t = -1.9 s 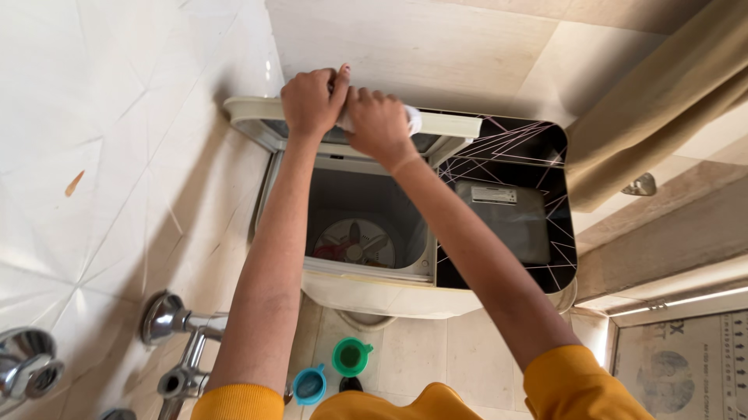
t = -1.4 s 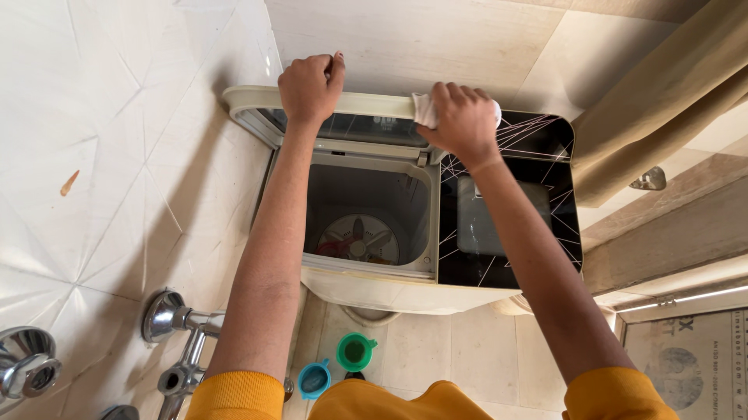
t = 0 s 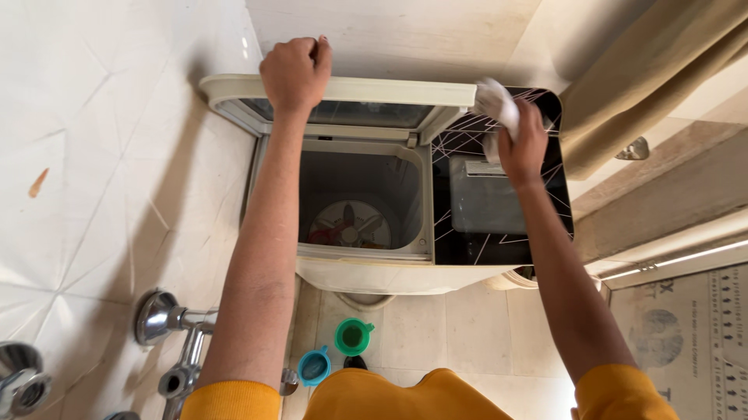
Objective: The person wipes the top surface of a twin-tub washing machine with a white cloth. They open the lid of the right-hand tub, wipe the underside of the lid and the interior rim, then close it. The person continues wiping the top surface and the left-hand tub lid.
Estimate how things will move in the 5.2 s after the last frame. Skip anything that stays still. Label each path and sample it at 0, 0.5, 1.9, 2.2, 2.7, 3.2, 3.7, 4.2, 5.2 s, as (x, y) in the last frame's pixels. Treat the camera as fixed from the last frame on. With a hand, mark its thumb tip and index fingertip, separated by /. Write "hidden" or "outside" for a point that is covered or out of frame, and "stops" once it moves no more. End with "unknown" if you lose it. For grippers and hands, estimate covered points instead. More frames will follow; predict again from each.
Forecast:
white printed cloth: (498, 111) (464, 183) (479, 224) (479, 227) (480, 228) (479, 228) (478, 229) (479, 228) (448, 187)
large black glass washer lid: (339, 108) (334, 109) (335, 109) (332, 118) (336, 150) (335, 172) (335, 185) stops
left hand: (321, 36)/(315, 70) (313, 33)/(307, 69) (297, 42)/(297, 47) (265, 98)/(210, 107) (275, 158)/(238, 170) (282, 213)/(256, 220) (285, 232)/(268, 239) (289, 243)/(274, 251) (289, 243)/(274, 255)
right hand: (502, 126)/(513, 103) (454, 192)/(464, 168) (493, 210)/(504, 195) (494, 214)/(504, 199) (496, 215)/(506, 201) (496, 216)/(505, 202) (496, 217)/(506, 201) (498, 216)/(506, 201) (441, 191)/(440, 184)

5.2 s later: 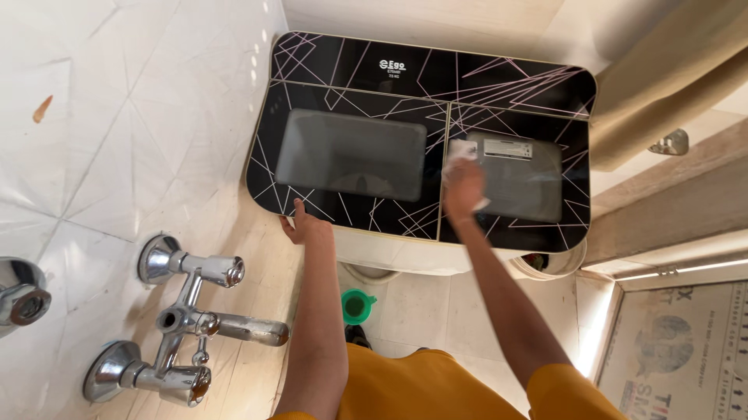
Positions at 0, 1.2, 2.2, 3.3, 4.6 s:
white printed cloth: (463, 161) (462, 179) (460, 182) (522, 185) (564, 134)
left hand: (298, 201)/(282, 211) (297, 197)/(293, 213) (299, 200)/(296, 215) (437, 196)/(425, 179) (448, 189)/(436, 175)
right hand: (455, 165)/(455, 158) (457, 196)/(456, 176) (457, 199)/(457, 181) (519, 197)/(529, 175) (555, 145)/(572, 123)

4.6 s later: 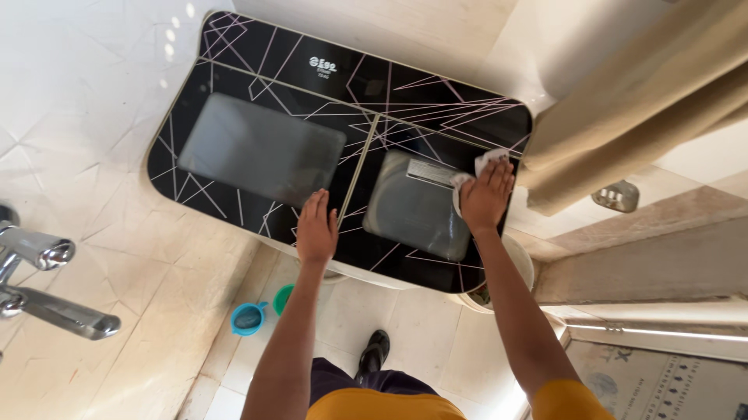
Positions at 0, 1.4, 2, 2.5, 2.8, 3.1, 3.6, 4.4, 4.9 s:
white printed cloth: (483, 170) (425, 162) (479, 192) (388, 163) (368, 154) (487, 163) (485, 160) (267, 23) (191, 78)
left hand: (333, 208)/(325, 190) (313, 210)/(312, 198) (313, 212)/(312, 200) (314, 211)/(312, 199) (311, 210)/(310, 198) (217, 182)/(197, 172) (182, 166)/(145, 173) (187, 165)/(156, 172) (180, 168)/(151, 178)
right hand: (471, 180)/(494, 160) (418, 177)/(437, 147) (467, 207)/(485, 183) (377, 186)/(396, 162) (370, 174)/(380, 145) (475, 176)/(498, 157) (472, 159)/(509, 156) (234, 40)/(251, 9) (171, 107)/(173, 74)

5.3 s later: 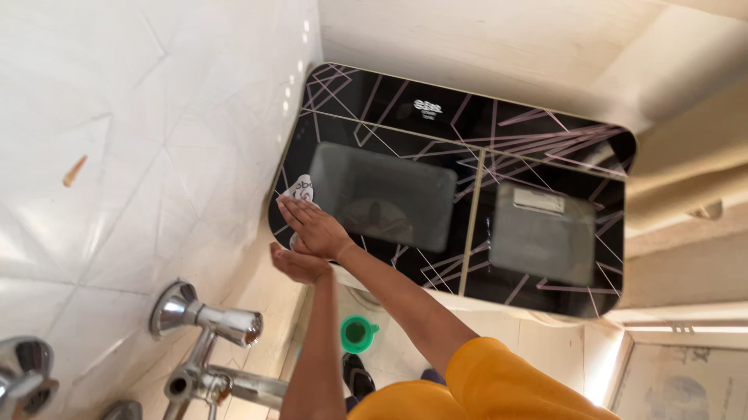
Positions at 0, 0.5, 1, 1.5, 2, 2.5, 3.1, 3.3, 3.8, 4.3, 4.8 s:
white printed cloth: (300, 196) (406, 231) (558, 260) (575, 230) (423, 153) (359, 160) (587, 181) (617, 225) (568, 203) (409, 129) (296, 144)
left hand: (278, 251)/(275, 242) (315, 224)/(305, 215) (333, 219)/(320, 212) (307, 230)/(288, 209) (306, 228)/(289, 208) (302, 227)/(288, 208) (300, 230)/(287, 211) (302, 232)/(287, 211) (308, 231)/(288, 212) (312, 233)/(289, 212) (307, 232)/(284, 216)
right hand: (295, 235)/(282, 203) (400, 267)/(406, 228) (536, 278)/(566, 257) (549, 237)/(582, 223) (388, 178)/(423, 152) (357, 193)/(358, 163) (566, 203)/(587, 177) (596, 225)/(633, 218) (527, 191)/(570, 195) (370, 143)/(404, 122) (279, 186)/(287, 146)

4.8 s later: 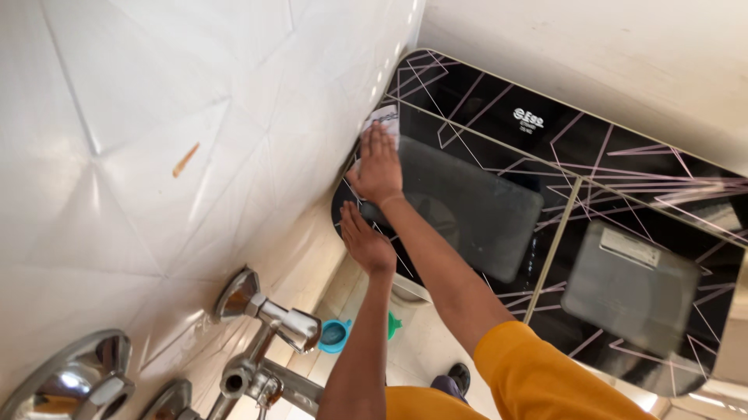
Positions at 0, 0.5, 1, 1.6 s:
white printed cloth: (380, 128) (355, 194) (392, 236) (578, 317)
left hand: (369, 226)/(350, 203) (344, 258)/(331, 247) (357, 267)/(342, 256) (458, 281)/(442, 262)
right hand: (350, 169)/(370, 128) (350, 234)/(339, 200) (383, 277)/(378, 242) (547, 343)/(573, 314)

